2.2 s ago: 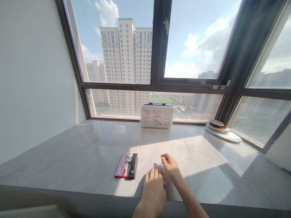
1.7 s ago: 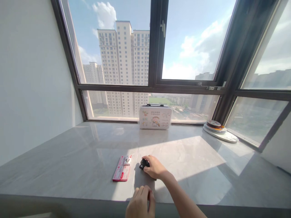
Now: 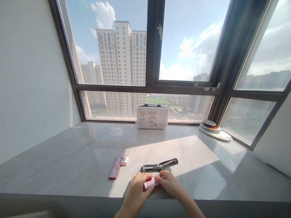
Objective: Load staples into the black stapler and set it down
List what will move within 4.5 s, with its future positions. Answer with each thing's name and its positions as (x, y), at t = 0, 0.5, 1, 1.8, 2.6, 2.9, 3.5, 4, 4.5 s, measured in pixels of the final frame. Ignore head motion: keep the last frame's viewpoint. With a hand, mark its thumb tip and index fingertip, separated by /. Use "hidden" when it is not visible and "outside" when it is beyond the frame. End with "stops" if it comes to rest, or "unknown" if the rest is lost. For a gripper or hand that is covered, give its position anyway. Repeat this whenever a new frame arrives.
black stapler: (159, 166) (159, 166) (159, 166) (159, 166) (160, 167) (160, 166) (152, 167) (152, 167) (172, 172)
pink staple box: (151, 183) (153, 181) (151, 181) (161, 181) (160, 180) (160, 180) (160, 180) (160, 180) (145, 177)
left hand: (149, 188)/(153, 180) (149, 186)/(151, 173) (149, 186)/(151, 174) (146, 172)/(144, 169) (147, 176)/(147, 171) (147, 175)/(146, 171) (147, 176)/(146, 171) (145, 174)/(146, 170) (145, 184)/(153, 170)
right hand: (157, 176)/(160, 182) (162, 177)/(163, 178) (159, 177)/(158, 178) (161, 181)/(160, 176) (153, 168)/(153, 168) (161, 169)/(163, 175) (151, 165)/(156, 164) (154, 169)/(155, 167) (170, 166)/(168, 170)

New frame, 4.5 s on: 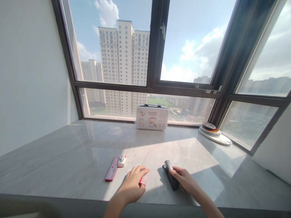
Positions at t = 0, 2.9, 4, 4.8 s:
black stapler: (171, 175) (157, 179) (157, 176) (157, 177)
pink staple box: (143, 180) (151, 188) stops
pink staple box: (111, 174) (125, 182) (153, 185) (153, 185)
pink staple box: (116, 161) (116, 161) (114, 159) (149, 177)
left hand: (143, 187)/(152, 173) (126, 186)/(125, 174) (118, 159)/(121, 154) (151, 187)/(151, 169)
right hand: (169, 169)/(167, 173) (176, 191)/(167, 187) (155, 195)/(157, 179) (154, 194)/(154, 185)

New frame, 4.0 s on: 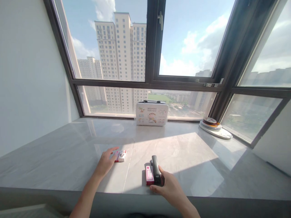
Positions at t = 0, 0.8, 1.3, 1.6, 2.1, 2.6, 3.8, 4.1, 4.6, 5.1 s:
black stapler: (156, 170) (155, 171) (155, 171) (155, 170) (154, 170) (154, 169) (203, 166) stops
pink staple box: (150, 181) (150, 181) (150, 181) (150, 181) (150, 181) (148, 182) (198, 176) stops
pink staple box: (150, 173) (150, 173) (150, 173) (150, 173) (150, 173) (148, 180) (198, 174) stops
pink staple box: (114, 155) (148, 171) (149, 173) (148, 172) (148, 172) (148, 172) (198, 169) stops
small white printed box: (122, 156) (122, 156) (122, 156) (122, 156) (136, 158) (148, 160) (190, 159) stops
left hand: (118, 154)/(120, 149) (150, 181)/(150, 163) (151, 187)/(151, 163) (141, 168)/(142, 157) (138, 157)/(132, 165) (149, 160)/(144, 171) (184, 160)/(182, 165) (150, 157)/(152, 154) (144, 164)/(144, 154) (144, 164)/(143, 153)
right hand: (153, 188)/(156, 173) (152, 187)/(153, 178) (152, 186)/(153, 177) (153, 187)/(155, 172) (153, 187)/(153, 174) (153, 186)/(152, 176) (209, 178)/(207, 168) (189, 170)/(185, 161) (152, 166)/(154, 156) (152, 166)/(153, 156)

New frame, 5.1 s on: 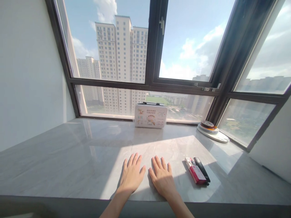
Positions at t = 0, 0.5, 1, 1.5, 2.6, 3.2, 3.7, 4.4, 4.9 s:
black stapler: (202, 170) (202, 170) (202, 170) (202, 170) (202, 170) (202, 170) (202, 168) (153, 165) (168, 172)
pink staple box: (198, 173) (198, 173) (198, 173) (198, 173) (198, 173) (198, 173) (198, 173) (145, 170) (127, 163)
small white printed box: (190, 162) (190, 162) (190, 162) (190, 162) (190, 162) (190, 162) (190, 162) (147, 158) (148, 156)
left hand: (143, 167)/(142, 156) (143, 164)/(141, 154) (143, 164)/(141, 154) (143, 164)/(141, 154) (144, 165)/(142, 155) (144, 166)/(141, 155) (144, 172)/(142, 160) (147, 168)/(143, 160) (129, 164)/(129, 162)
right hand: (151, 170)/(152, 159) (151, 170)/(153, 159) (151, 170)/(153, 159) (152, 171)/(152, 160) (151, 170)/(153, 159) (151, 170)/(152, 159) (197, 158)/(197, 159) (154, 163)/(152, 164) (168, 167)/(168, 176)

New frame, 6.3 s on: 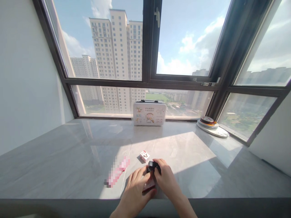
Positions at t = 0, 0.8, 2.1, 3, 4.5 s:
black stapler: (153, 168) (159, 166) stops
pink staple box: (149, 185) (149, 181) (147, 180) (146, 180) (151, 179)
left hand: (153, 191)/(153, 174) (143, 189)/(144, 179) (143, 187)/(145, 176) (142, 188)/(144, 177) (147, 176)/(148, 175)
right hand: (157, 168)/(152, 161) (165, 171)/(164, 180) (150, 165)/(149, 171) (147, 167)/(147, 170) (172, 165)/(172, 163)

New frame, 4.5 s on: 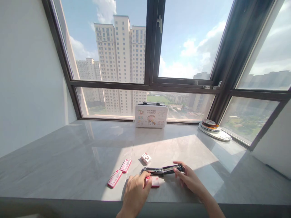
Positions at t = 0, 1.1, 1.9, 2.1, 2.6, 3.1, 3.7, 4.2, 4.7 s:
black stapler: (163, 170) (153, 170) (162, 169) (157, 164) (151, 171) (127, 168) (121, 167) stops
pink staple box: (153, 182) (123, 183) hidden hidden hidden hidden hidden hidden (115, 176)
pink staple box: (126, 165) (126, 165) (131, 161) (137, 161) (137, 161) (119, 160) (115, 160) (114, 162) (114, 162)
small white printed box: (146, 159) (146, 159) (146, 159) (146, 159) (144, 162) (125, 161) (120, 160) stops
left hand: (149, 179)/(151, 177) (125, 180)/(122, 183) (138, 173)/(137, 160) (144, 170)/(142, 159) (144, 171)/(144, 161) (122, 169)/(126, 160) (116, 168)/(121, 159) (129, 173)/(133, 160) (153, 178)/(152, 165)
right hand: (175, 168)/(174, 166) (150, 170)/(151, 167) (159, 163)/(160, 163) (154, 157)/(155, 159) (151, 165)/(149, 165) (130, 164)/(127, 161) (125, 162)/(123, 160) (158, 166)/(157, 160) (159, 177)/(157, 165)

